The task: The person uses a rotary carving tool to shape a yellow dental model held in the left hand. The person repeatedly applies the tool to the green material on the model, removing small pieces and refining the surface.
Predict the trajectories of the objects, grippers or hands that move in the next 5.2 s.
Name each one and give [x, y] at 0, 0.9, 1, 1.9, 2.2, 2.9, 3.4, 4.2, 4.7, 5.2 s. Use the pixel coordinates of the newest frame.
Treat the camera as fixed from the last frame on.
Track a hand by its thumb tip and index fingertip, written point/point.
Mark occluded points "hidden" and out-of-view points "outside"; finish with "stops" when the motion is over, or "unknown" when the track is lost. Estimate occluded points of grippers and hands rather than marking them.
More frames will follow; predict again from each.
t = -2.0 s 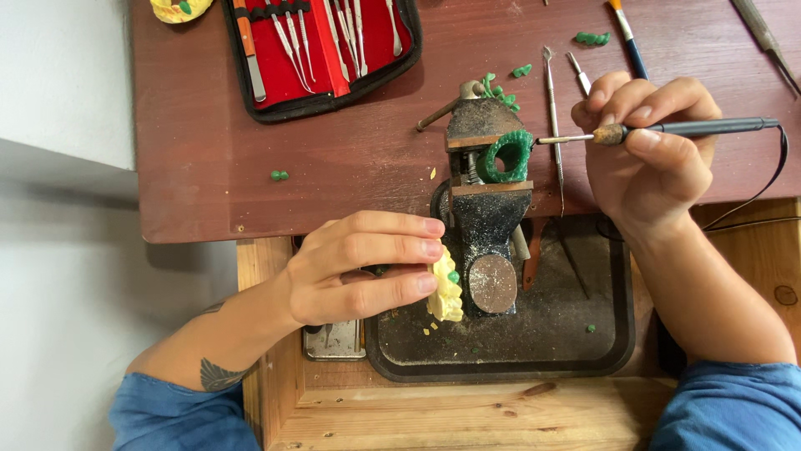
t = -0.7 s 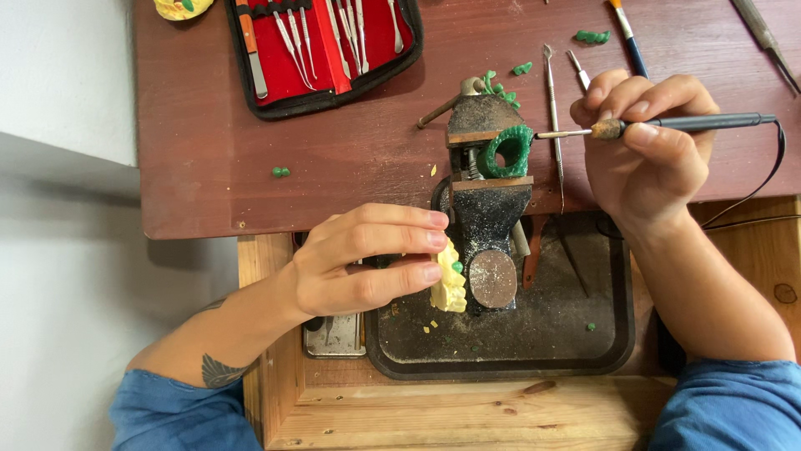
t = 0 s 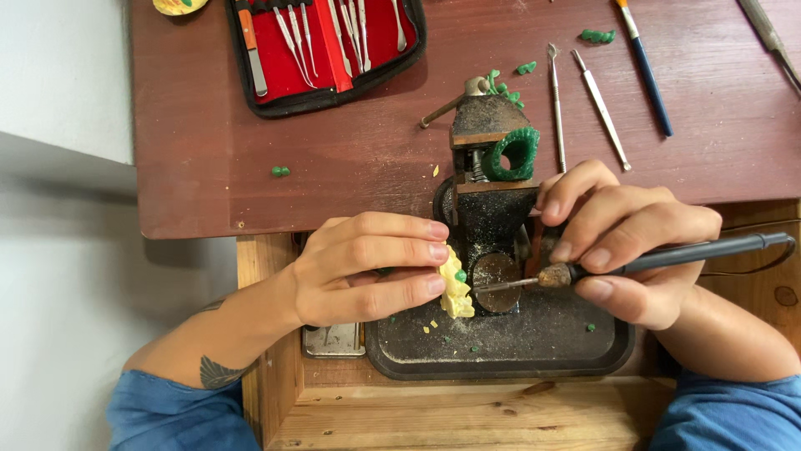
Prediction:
yellow dental model with green wax: [454, 283] [456, 286] [456, 286] [456, 284] [457, 282] [457, 280] [457, 279] [438, 291] [398, 278] [410, 267]
corded pen-shaped wax carving tool: [638, 262] [637, 262] [637, 262] [638, 257] [639, 255] [640, 252] [641, 248] [701, 146] [692, 118] [682, 121]
left hand: [435, 275]/[439, 281] [437, 276]/[437, 288] [438, 278]/[435, 286] [440, 275]/[438, 283] [438, 271]/[438, 283] [436, 272]/[440, 280] [436, 268]/[440, 280] [423, 273]/[420, 289] [431, 284]/[407, 248] [437, 267]/[429, 223]
right hand: [588, 284]/[595, 268] [579, 284]/[589, 268] [580, 282]/[590, 267] [579, 277]/[589, 265] [579, 276]/[589, 263] [579, 274]/[593, 259] [582, 271]/[592, 256] [687, 160]/[685, 139] [679, 127]/[667, 116] [657, 133]/[651, 118]

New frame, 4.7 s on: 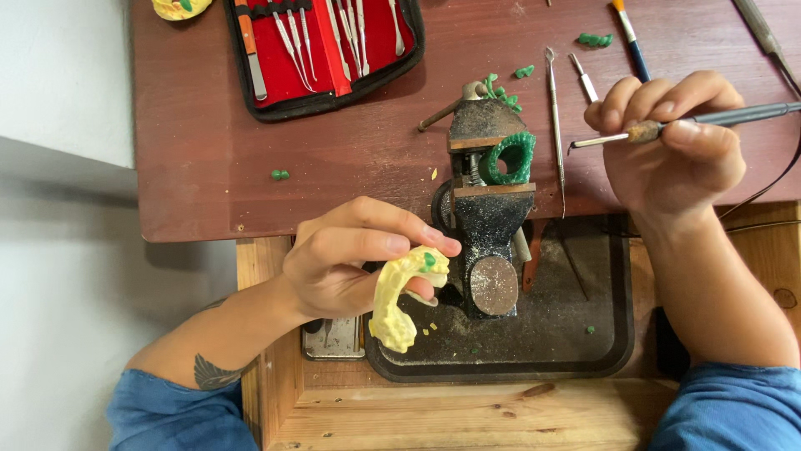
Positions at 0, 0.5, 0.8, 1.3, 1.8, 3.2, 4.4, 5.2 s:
yellow dental model with green wax: [394, 286] [407, 274] [414, 259] [420, 247] [417, 252] [411, 243] [434, 290] [442, 288]
corded pen-shaped wax carving tool: [688, 124] [679, 127] [669, 125] [668, 124] [669, 125] [672, 125] [636, 269] [617, 260]
left hand: [428, 291]/[403, 255] [433, 274]/[425, 231] [439, 265]/[442, 224] [429, 250]/[446, 205] [418, 255]/[439, 219] [432, 266]/[435, 208] [454, 291]/[425, 265] [459, 282]/[431, 263]
right hand: [676, 133]/[664, 122] [653, 139]/[647, 124] [644, 133]/[641, 120] [642, 133]/[640, 120] [644, 132]/[642, 119] [647, 132]/[647, 118] [588, 278]/[590, 262] [568, 268]/[573, 256]

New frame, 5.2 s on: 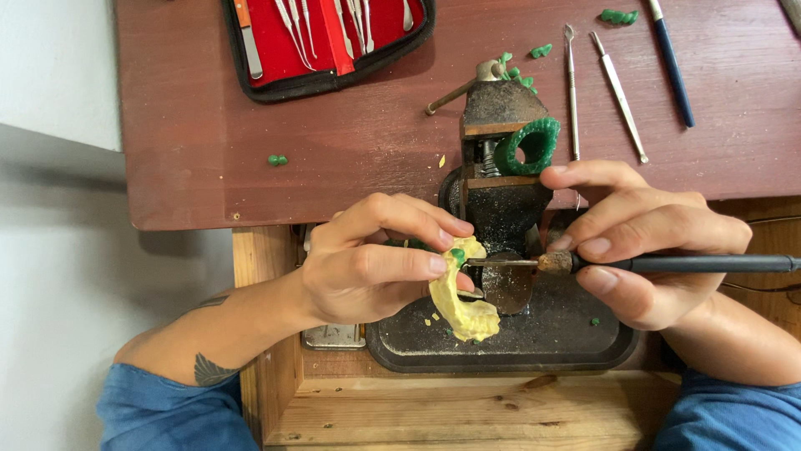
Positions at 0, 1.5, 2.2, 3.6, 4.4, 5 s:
yellow dental model with green wax: [451, 291] [450, 289] [448, 290] [434, 262] [433, 231] [445, 225]
corded pen-shaped wax carving tool: [640, 263] [642, 263] [642, 260] [675, 123] stops
left hand: [468, 284]/[440, 265] [470, 289]/[438, 266] [467, 289]/[438, 266] [421, 252]/[426, 205] [451, 302]/[441, 194] [447, 299]/[432, 179]
right hand: [586, 269]/[591, 256] [585, 268]/[590, 255] [586, 264]/[591, 251] [663, 126]/[658, 117] stops

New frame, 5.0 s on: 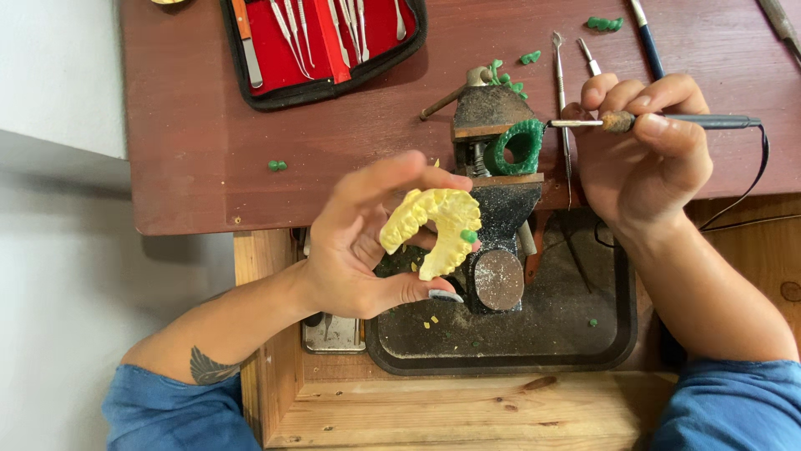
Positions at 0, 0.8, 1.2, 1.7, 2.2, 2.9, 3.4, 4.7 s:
yellow dental model with green wax: [438, 220] [450, 224] [457, 231] stops
corded pen-shaped wax carving tool: [658, 123] [664, 123] [694, 202] [650, 253] [636, 247] stops
left hand: [442, 293]/[424, 176] [444, 292]/[419, 200] [437, 295]/[436, 194] [405, 290]/[438, 184] [407, 288]/[443, 181] stops
right hand: [645, 127]/[641, 116] [650, 128]/[644, 118] [666, 209]/[665, 192] [607, 267]/[606, 253] [593, 266]/[594, 247] [592, 271]/[591, 251] [590, 271]/[591, 251] [595, 263]/[594, 247]

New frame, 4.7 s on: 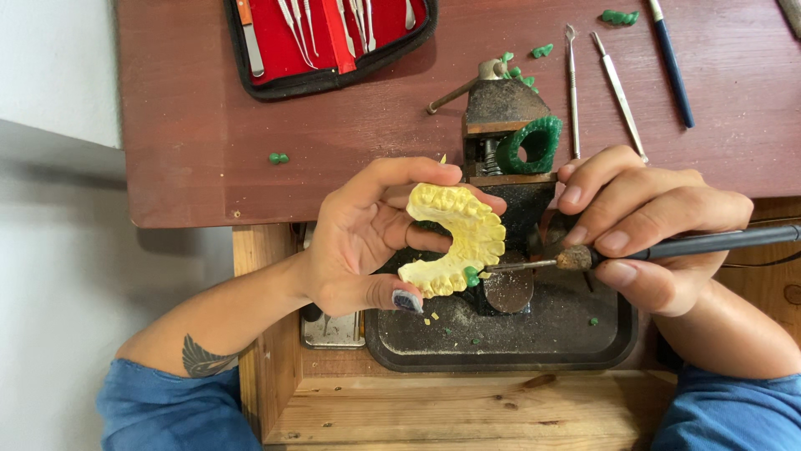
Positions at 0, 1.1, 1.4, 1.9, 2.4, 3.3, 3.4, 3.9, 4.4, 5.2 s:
yellow dental model with green wax: [468, 238] [470, 237] [460, 252] [454, 251] [449, 240] [468, 244] [476, 251] [478, 251] [468, 268] [469, 271]
corded pen-shaped wax carving tool: [655, 249] [655, 252] [660, 255] [733, 130] [697, 118] [699, 117] [699, 118] [709, 182] [648, 263] [627, 257]
left hand: [414, 299]/[452, 177] [414, 299]/[453, 178] [398, 292]/[461, 163] [381, 266]/[454, 220] [362, 249]/[431, 245] [412, 274]/[440, 217] [416, 272]/[453, 224] [419, 250]/[458, 209] [426, 257]/[462, 215] [431, 251]/[467, 221]
right hand: [608, 268]/[608, 251] [604, 271]/[607, 254] [615, 277]/[615, 256] [715, 139]/[714, 121] [678, 126]/[675, 111] [675, 127]/[673, 112] [674, 126]/[672, 111] [686, 191]/[685, 170] [600, 282]/[602, 267] [576, 275]/[580, 265]

